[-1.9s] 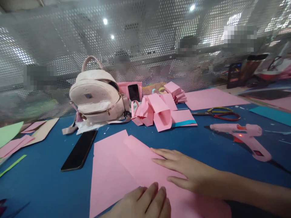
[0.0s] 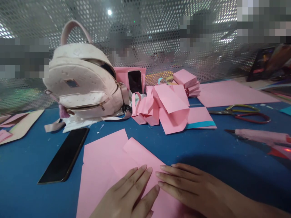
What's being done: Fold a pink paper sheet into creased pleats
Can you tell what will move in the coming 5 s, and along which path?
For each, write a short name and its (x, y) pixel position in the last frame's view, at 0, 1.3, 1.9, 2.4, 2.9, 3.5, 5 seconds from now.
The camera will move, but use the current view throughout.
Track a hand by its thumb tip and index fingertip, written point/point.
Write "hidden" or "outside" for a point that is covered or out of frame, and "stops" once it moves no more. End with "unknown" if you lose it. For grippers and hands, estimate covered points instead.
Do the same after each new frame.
creased pink paper sheet: (154, 180) (152, 177) (153, 179) (154, 177) (155, 178) (162, 189) (170, 209)
left hand: (151, 202)/(158, 185) (138, 191)/(155, 177) (147, 199)/(162, 184) (143, 194)/(161, 183) (142, 195)/(158, 185) (132, 205)/(159, 188) (130, 210)/(161, 191)
right hand: (181, 214)/(156, 186) (181, 206)/(156, 187) (184, 204)/(159, 188) (184, 204)/(162, 186) (182, 189)/(161, 175) (157, 171)/(149, 156) (171, 195)/(164, 164)

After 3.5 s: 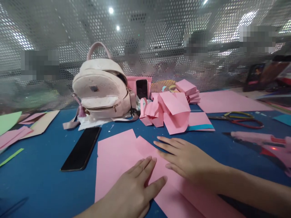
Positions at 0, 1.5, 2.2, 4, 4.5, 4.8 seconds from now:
creased pink paper sheet: (168, 179) (176, 194) (188, 203) (169, 182) (163, 176) (162, 175)
right hand: (164, 164)/(156, 153) (176, 183)/(169, 158) unknown

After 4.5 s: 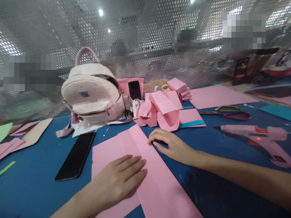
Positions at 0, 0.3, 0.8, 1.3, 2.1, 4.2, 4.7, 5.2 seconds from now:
creased pink paper sheet: (156, 176) (155, 175) (154, 173) (154, 174) (148, 177) (153, 173) stops
left hand: (137, 179)/(147, 171) (141, 189)/(154, 180) (142, 192)/(155, 181) (142, 190)/(154, 180) (133, 182)/(148, 166) outside/(170, 190) outside/(165, 190) outside/(187, 213)
right hand: (155, 141)/(149, 145) (151, 161)/(156, 160) (152, 160)/(157, 160) (151, 161)/(157, 162) (157, 188)/(161, 189) unknown

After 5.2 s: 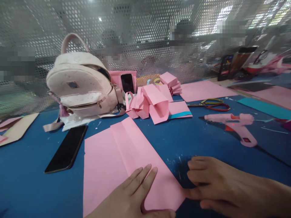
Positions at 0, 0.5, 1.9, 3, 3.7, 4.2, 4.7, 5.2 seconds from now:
creased pink paper sheet: (142, 159) (141, 157) (143, 158) (143, 160) (140, 152) (171, 182) (172, 190) (164, 189)
left hand: (165, 213)/(171, 185) (157, 209)/(154, 172) (153, 203)/(154, 172) outside/(175, 209) (137, 174)/(142, 164) outside/(178, 205) (157, 210)/(162, 192) (136, 166)/(146, 162)
right hand: (198, 204)/(187, 202) (183, 181)/(171, 178) (132, 123)/(135, 125) (167, 159)/(155, 148) (182, 190)/(170, 166) (185, 189)/(167, 164) (184, 179)/(168, 167) (184, 192)/(169, 171)

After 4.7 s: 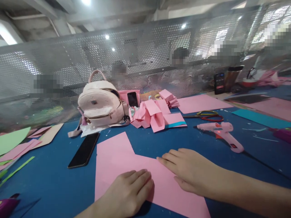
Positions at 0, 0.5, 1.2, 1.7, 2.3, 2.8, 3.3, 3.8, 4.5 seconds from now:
creased pink paper sheet: (163, 180) (158, 182) (161, 171) (158, 166) (155, 162) (151, 156) (145, 149) (145, 148) (145, 154)
left hand: (148, 189)/(154, 181) (136, 163)/(144, 161) (156, 190)/(152, 173) (158, 181)/(158, 183) (132, 168)/(140, 164) (135, 164)/(146, 157) (139, 159)/(147, 157) (140, 159)/(149, 158) (135, 164)/(148, 157)
right hand: (174, 175)/(161, 165) (173, 185)/(162, 168) (165, 150)/(167, 153) (166, 143)/(171, 148) (171, 154)/(165, 150) (155, 159)/(144, 151) (155, 160)/(143, 154) (158, 158)/(146, 158) (149, 149)/(146, 154)

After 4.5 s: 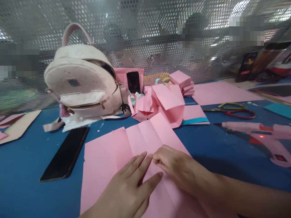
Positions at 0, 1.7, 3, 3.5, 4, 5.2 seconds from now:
creased pink paper sheet: (156, 168) (156, 171) outside (181, 198) (182, 212) (176, 187)
left hand: (141, 184)/(161, 173) (150, 216)/(160, 198) outside outside (123, 216)/(129, 211) outside/(182, 210)
right hand: (161, 161)/(157, 170) (166, 159)/(160, 162) outside (227, 189)/(244, 190) (203, 174)/(233, 186) (186, 196)/(165, 170)

